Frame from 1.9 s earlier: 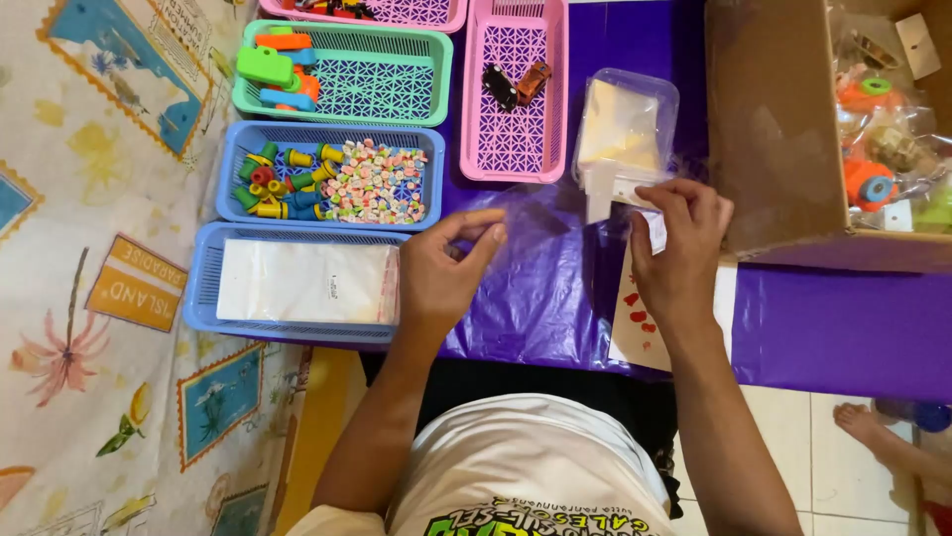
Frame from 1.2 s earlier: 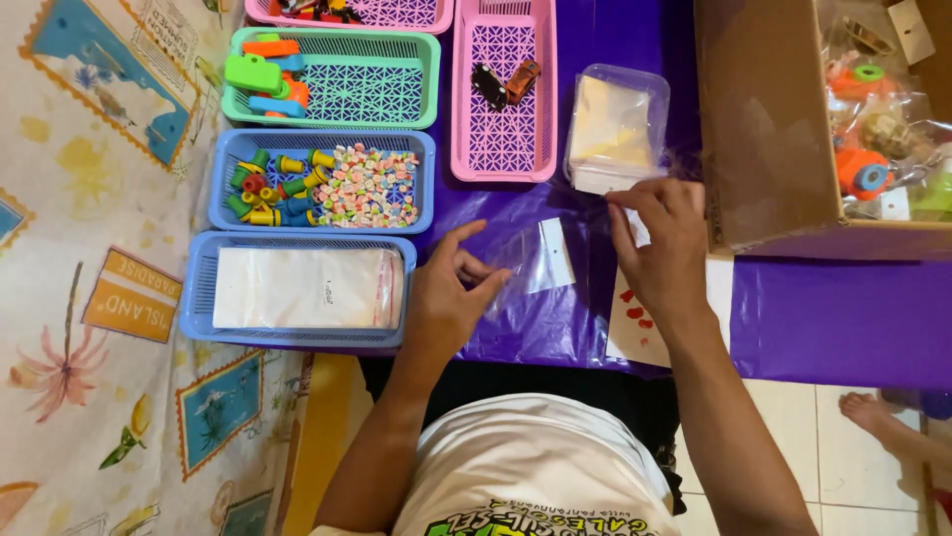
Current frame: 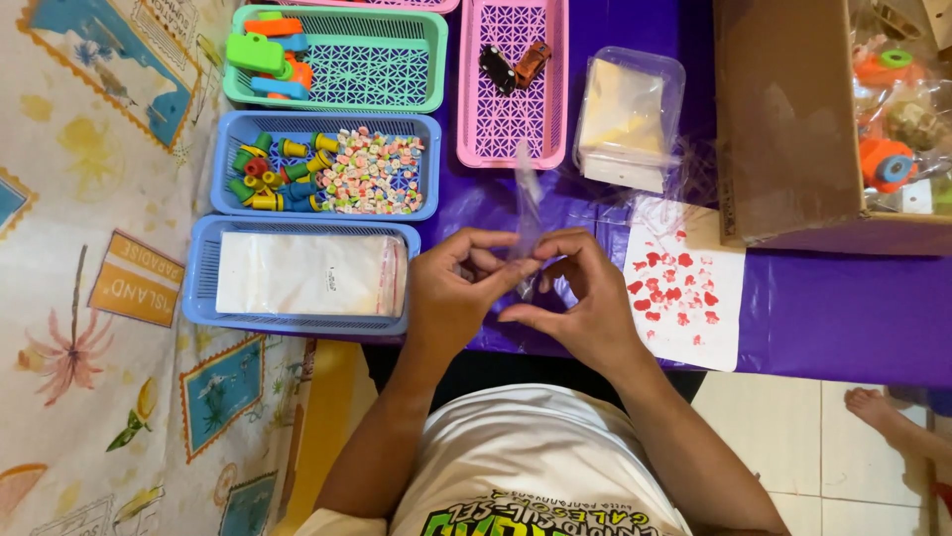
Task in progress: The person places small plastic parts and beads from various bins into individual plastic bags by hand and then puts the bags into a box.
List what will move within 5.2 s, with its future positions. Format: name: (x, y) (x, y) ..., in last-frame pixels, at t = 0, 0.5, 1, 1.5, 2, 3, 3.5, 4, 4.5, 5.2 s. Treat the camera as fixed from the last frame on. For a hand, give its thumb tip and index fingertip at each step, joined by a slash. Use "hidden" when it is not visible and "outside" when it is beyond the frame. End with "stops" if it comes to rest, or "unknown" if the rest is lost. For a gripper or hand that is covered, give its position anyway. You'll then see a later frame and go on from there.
clear plastic bag with white header: (527, 220) (523, 277) (528, 275) (531, 282) (522, 268) (519, 262) (525, 265) (532, 267) stops
left hand: (527, 263)/(515, 241) (548, 266)/(532, 172) (544, 259)/(543, 220) (539, 269)/(544, 232) (547, 262)/(548, 228) (517, 287)/(516, 248) (518, 283)/(521, 246) (521, 280)/(521, 244) (514, 273)/(517, 235) (410, 183)/(355, 116)
right hand: (502, 316)/(539, 258) (553, 276)/(544, 265) (586, 250)/(583, 243) (583, 253)/(585, 247) (569, 273)/(576, 256) (541, 268)/(544, 256) (543, 274)/(541, 236) (538, 277)/(541, 237) (539, 251)/(536, 216) outside

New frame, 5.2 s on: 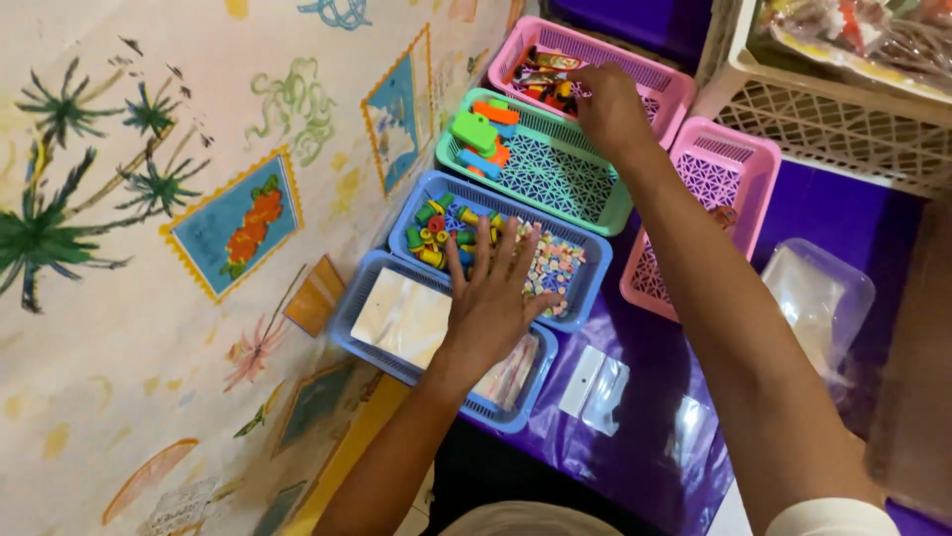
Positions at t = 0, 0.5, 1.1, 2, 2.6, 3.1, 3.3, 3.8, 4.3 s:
red toy finger skateboard: (556, 63) (553, 69) (564, 70) (564, 292) (699, 425) (723, 452) stops
left hand: (557, 297)/(536, 227) (554, 296)/(531, 238) (550, 300)/(533, 240) (550, 300)/(549, 290) (666, 421)/(677, 385) (702, 441)/(695, 427) stops
right hand: (584, 96)/(565, 75) (567, 96)/(551, 88) (585, 69)/(586, 77) (600, 299)/(610, 283) (722, 443)/(733, 428) (733, 440)/(722, 426) (777, 466)/(742, 413) (788, 460)/(754, 421) (743, 442)/(723, 422)

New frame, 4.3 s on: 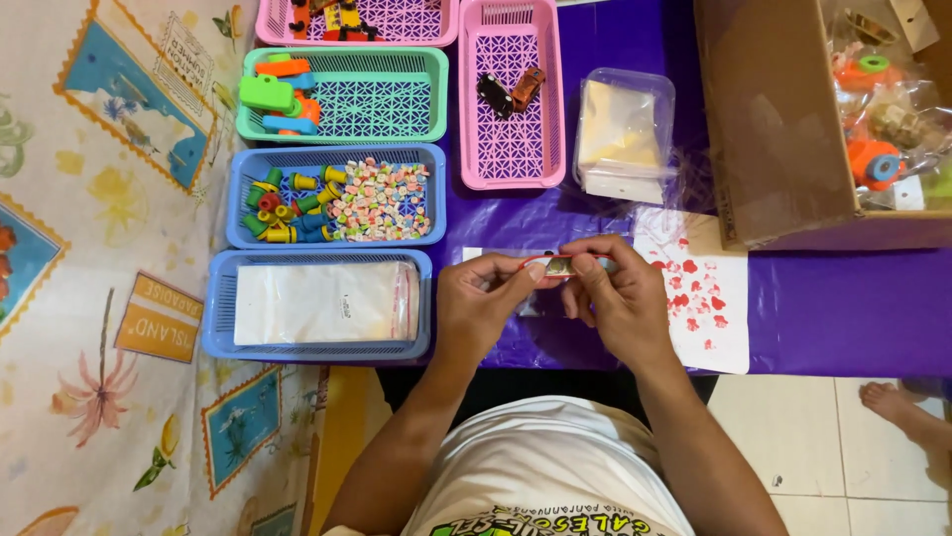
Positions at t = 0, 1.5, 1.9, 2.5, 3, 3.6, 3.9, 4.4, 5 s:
red toy finger skateboard: (565, 268) (559, 267) (535, 275) (549, 269) (565, 266) (576, 284) stops
left hand: (546, 268)/(541, 262) (446, 226)/(499, 251) (564, 266)/(548, 232) (579, 273)/(568, 248) (553, 270)/(550, 242) (553, 278)/(543, 275) (551, 281)/(543, 280) (551, 289)/(521, 273) (553, 289)/(532, 262)
right hand: (582, 255)/(566, 248) (592, 276)/(575, 259) (572, 275)/(553, 261) (586, 263)/(569, 253) (596, 263)/(587, 242) (591, 288)/(614, 268) (596, 285)/(625, 274) (595, 289)/(614, 290) (602, 290)/(619, 292)

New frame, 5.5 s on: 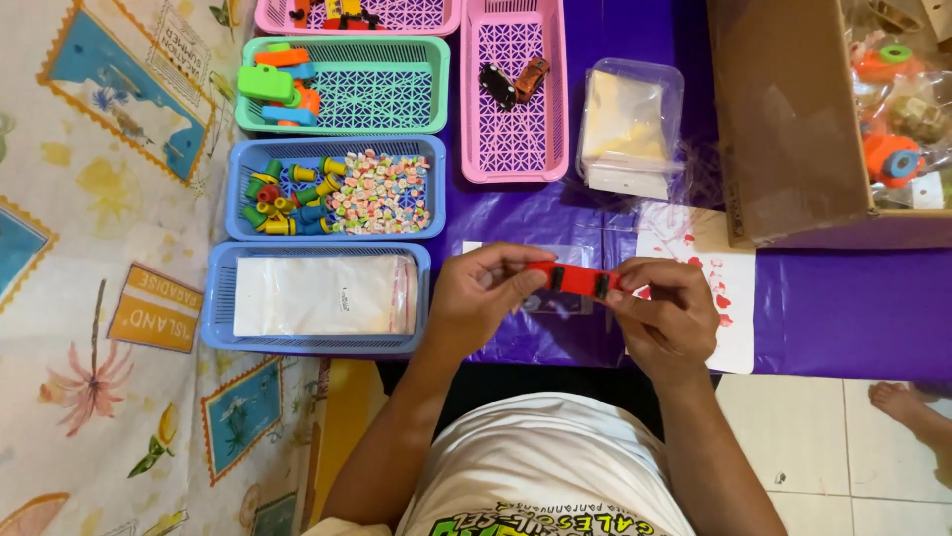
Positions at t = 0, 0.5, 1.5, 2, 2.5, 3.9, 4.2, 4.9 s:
left hand: (546, 275)/(546, 255) (539, 267)/(539, 268) (554, 271)/(547, 235) (547, 287)/(561, 249) (556, 283)/(565, 232) (536, 261)/(550, 240) (551, 282)/(551, 244) (539, 249)/(551, 236)
right hand: (605, 284)/(611, 300) (606, 282)/(589, 268) (610, 273)/(595, 269) (623, 273)/(607, 274) (616, 274)/(601, 273) (607, 283)/(585, 256) (602, 268)/(589, 252) (604, 258)/(594, 249)

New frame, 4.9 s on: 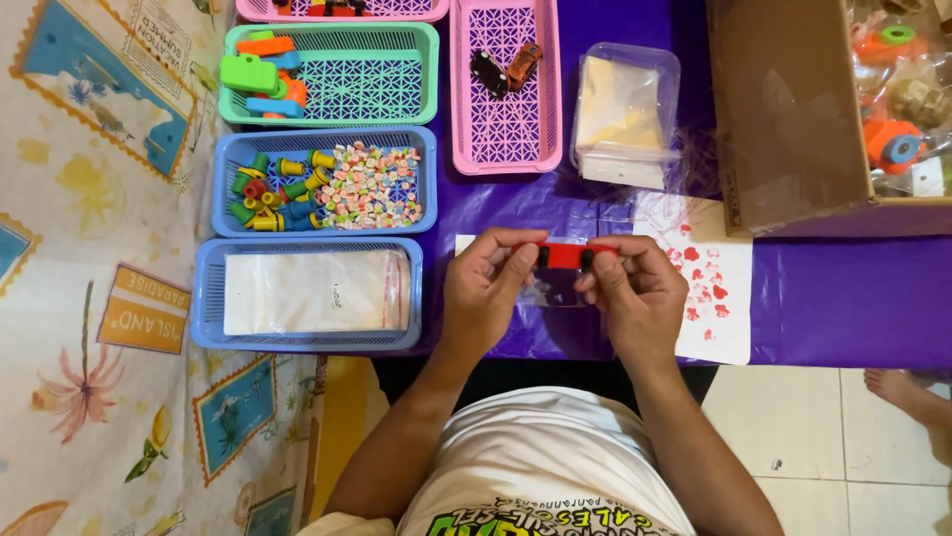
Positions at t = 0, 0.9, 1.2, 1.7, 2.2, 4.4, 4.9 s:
clear plastic bag with white header: (527, 272) (527, 272) (527, 272) (527, 272) (527, 272) (527, 272) (521, 320)
red toy finger skateboard: (567, 256) (576, 259) (594, 258) (593, 255) (534, 269) (553, 272) (545, 265)
left hand: (533, 243)/(545, 229) (563, 257)/(564, 247) (564, 272)/(560, 237) (558, 258)/(557, 238) (509, 265)/(517, 253) (576, 316)/(583, 280) (538, 271)/(545, 265)
right hand: (600, 251)/(590, 242) (579, 265)/(583, 243) (594, 255)/(616, 218) (587, 253)/(591, 235) (554, 266)/(545, 251) (547, 289)/(548, 250) (547, 272)/(553, 261)

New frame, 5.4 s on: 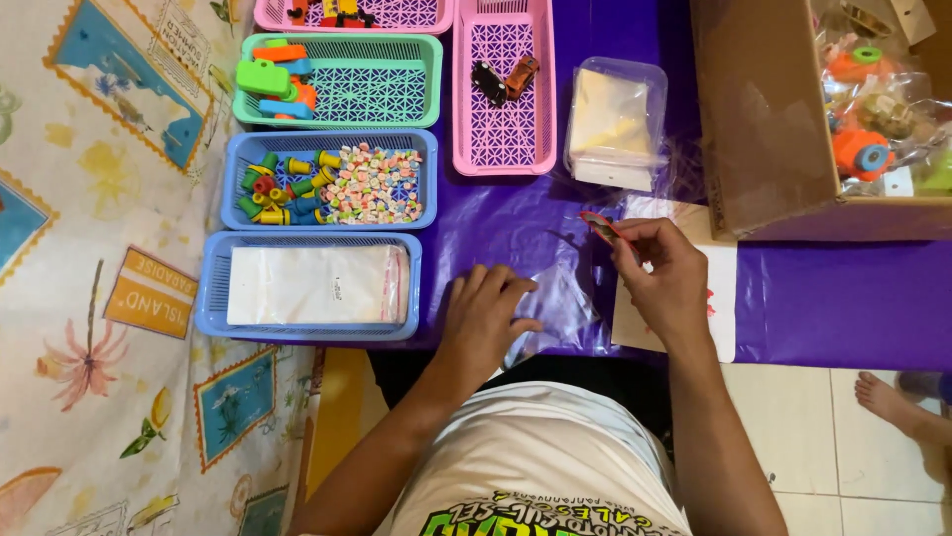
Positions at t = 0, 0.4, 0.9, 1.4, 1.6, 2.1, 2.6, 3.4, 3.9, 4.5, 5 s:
clear plastic bag with white header: (535, 310) (511, 273) (502, 273) (501, 263) (500, 260) (491, 262) (490, 262) (507, 253) stops
red toy finger skateboard: (607, 229) (590, 266) (592, 284) (584, 285) (583, 284) (580, 283) (575, 286) (559, 286) (544, 277) (519, 262) (511, 253)
left hand: (537, 324)/(532, 286) (554, 299)/(544, 270) (553, 289)/(548, 285) (550, 296)/(543, 285) (542, 293)/(539, 286) (528, 298)/(524, 292) (529, 295)/(521, 289) (535, 284)/(527, 280) stops
right hand: (616, 243)/(619, 239) (602, 273)/(600, 268) (590, 297)/(589, 292) (582, 298)/(581, 293) (579, 295)/(577, 293) (581, 292)/(577, 293) (577, 293)/(570, 294) (559, 297)/(563, 270) (548, 295)/(564, 272) (549, 281)/(563, 267) (538, 268)/(536, 249)

